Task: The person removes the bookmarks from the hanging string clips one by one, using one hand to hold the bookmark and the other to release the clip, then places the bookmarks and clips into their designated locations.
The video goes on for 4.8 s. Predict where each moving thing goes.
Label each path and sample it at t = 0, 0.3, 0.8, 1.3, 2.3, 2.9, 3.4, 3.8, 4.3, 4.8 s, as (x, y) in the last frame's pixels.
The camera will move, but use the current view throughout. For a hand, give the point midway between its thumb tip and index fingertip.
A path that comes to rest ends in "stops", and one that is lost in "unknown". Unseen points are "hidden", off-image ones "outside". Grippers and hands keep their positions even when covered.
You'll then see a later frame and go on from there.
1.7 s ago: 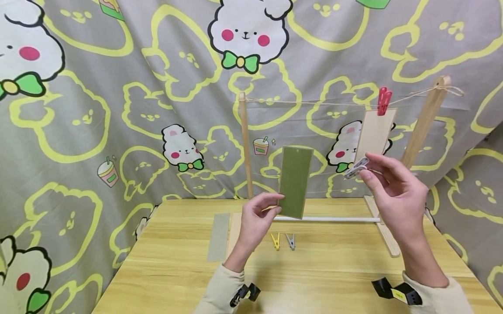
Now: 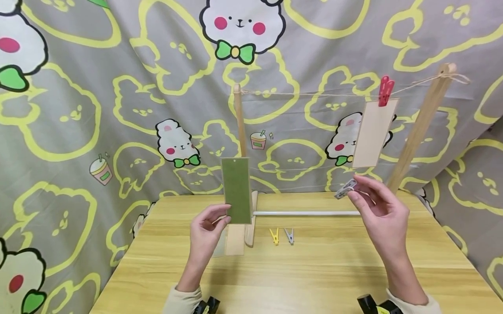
green bookmark: (237, 190) (228, 192) (217, 192) (208, 191) (200, 194) (206, 201) (201, 205) (197, 210) (194, 215) (194, 221)
gray clothespin: (346, 188) (346, 190) (337, 195) (328, 198) (324, 204) (319, 211) (316, 213) (313, 216) (309, 219) (309, 224)
left hand: (229, 215) (221, 216) (210, 216) (201, 215) (194, 217) (198, 221) (194, 225) (189, 229) (185, 233) (183, 238)
right hand: (356, 190) (358, 190) (347, 194) (337, 196) (331, 199) (325, 205) (321, 208) (315, 209) (311, 213) (310, 216)

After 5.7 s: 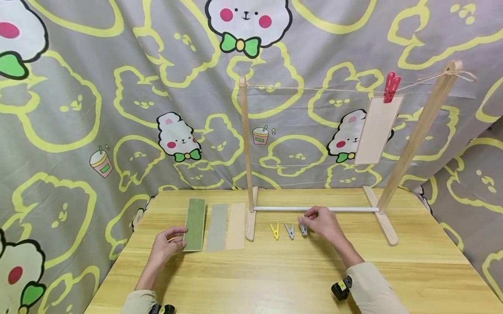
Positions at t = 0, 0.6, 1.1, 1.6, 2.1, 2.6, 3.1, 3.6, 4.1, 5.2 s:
green bookmark: (195, 224) (197, 226) (199, 226) (198, 228) (195, 236) stops
left hand: (184, 240) (186, 242) (186, 242) (185, 240) (186, 237) (194, 230) (202, 225) (207, 221) (216, 215) (243, 207)
right hand: (304, 220) (306, 226) (305, 227) (305, 226) (307, 225) (311, 219) (319, 210) (325, 207) (335, 205) (363, 198)

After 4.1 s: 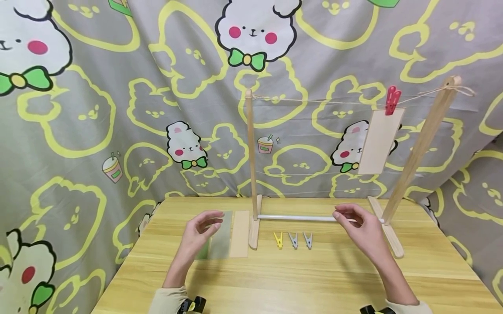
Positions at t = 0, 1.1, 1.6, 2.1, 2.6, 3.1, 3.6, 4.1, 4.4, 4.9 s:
left hand: (221, 221) (247, 213) (263, 212) (279, 207) (295, 204) (309, 199) (321, 191) (333, 183) (340, 179) (346, 172)
right hand: (338, 213) (366, 207) (376, 205) (386, 204) (399, 201) (405, 194) (416, 180) (421, 161) (425, 150) (427, 136)

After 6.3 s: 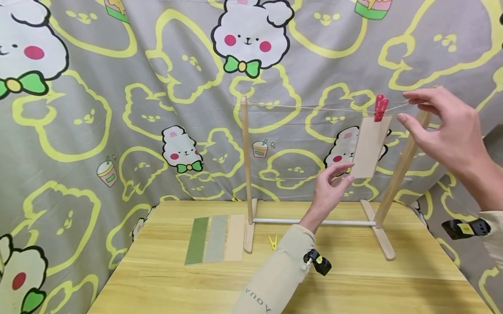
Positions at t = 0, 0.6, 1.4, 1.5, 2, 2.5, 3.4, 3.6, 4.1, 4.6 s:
cream bookmark: (369, 147) (369, 147) (372, 149) (372, 150) (375, 151) (374, 151) (368, 153) (367, 154) (358, 156) (355, 162)
red clothespin: (380, 108) (380, 108) (379, 107) (379, 107) (382, 107) (383, 105) (386, 87) (387, 86) (387, 92) (391, 98)
left hand: (356, 171) (362, 171) (363, 170) (362, 170) (362, 171) (361, 171) (357, 172) (355, 173) (347, 174) (342, 180)
right hand: (407, 105) (391, 100) (383, 90) (384, 90) (385, 92) (387, 90) (391, 73) (395, 70) (396, 76) (401, 85)

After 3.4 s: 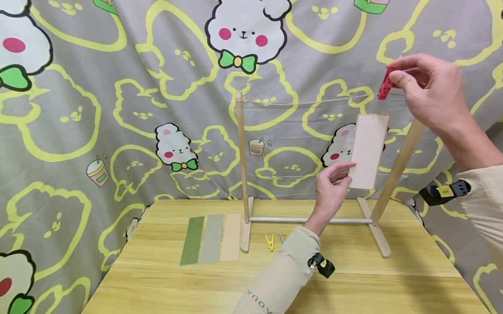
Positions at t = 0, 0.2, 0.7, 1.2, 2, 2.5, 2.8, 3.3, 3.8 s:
cream bookmark: (367, 151) (366, 152) (357, 154) (353, 160) (343, 164) (340, 168) (336, 170) (329, 177) (312, 185)
red clothespin: (387, 84) (388, 82) (387, 88) (391, 95) (392, 116) (392, 128) (390, 135) (385, 146) (381, 156)
left hand: (355, 171) (353, 171) (345, 173) (341, 179) (329, 183) (326, 187) (323, 189) (316, 197) (301, 204)
right hand: (392, 69) (396, 66) (397, 71) (402, 81) (404, 108) (404, 120) (403, 129) (399, 142) (394, 153)

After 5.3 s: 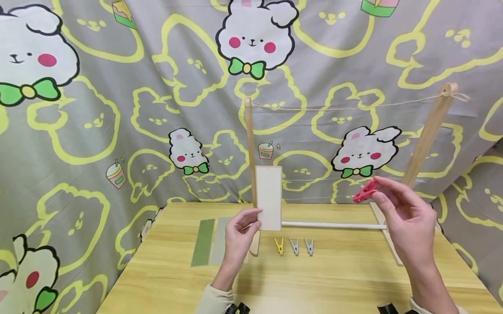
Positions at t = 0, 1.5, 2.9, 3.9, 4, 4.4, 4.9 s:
cream bookmark: (269, 198) (228, 190) (200, 191) (196, 194) (196, 195) (192, 197) (192, 199)
red clothespin: (366, 192) (371, 202) (363, 206) (358, 208) (358, 209) (354, 211) (349, 215)
left hand: (262, 218) (222, 211) (194, 212) (190, 214) (190, 215) (186, 217) (186, 219)
right hand: (381, 189) (383, 200) (370, 203) (366, 205) (365, 206) (360, 207) (354, 209)

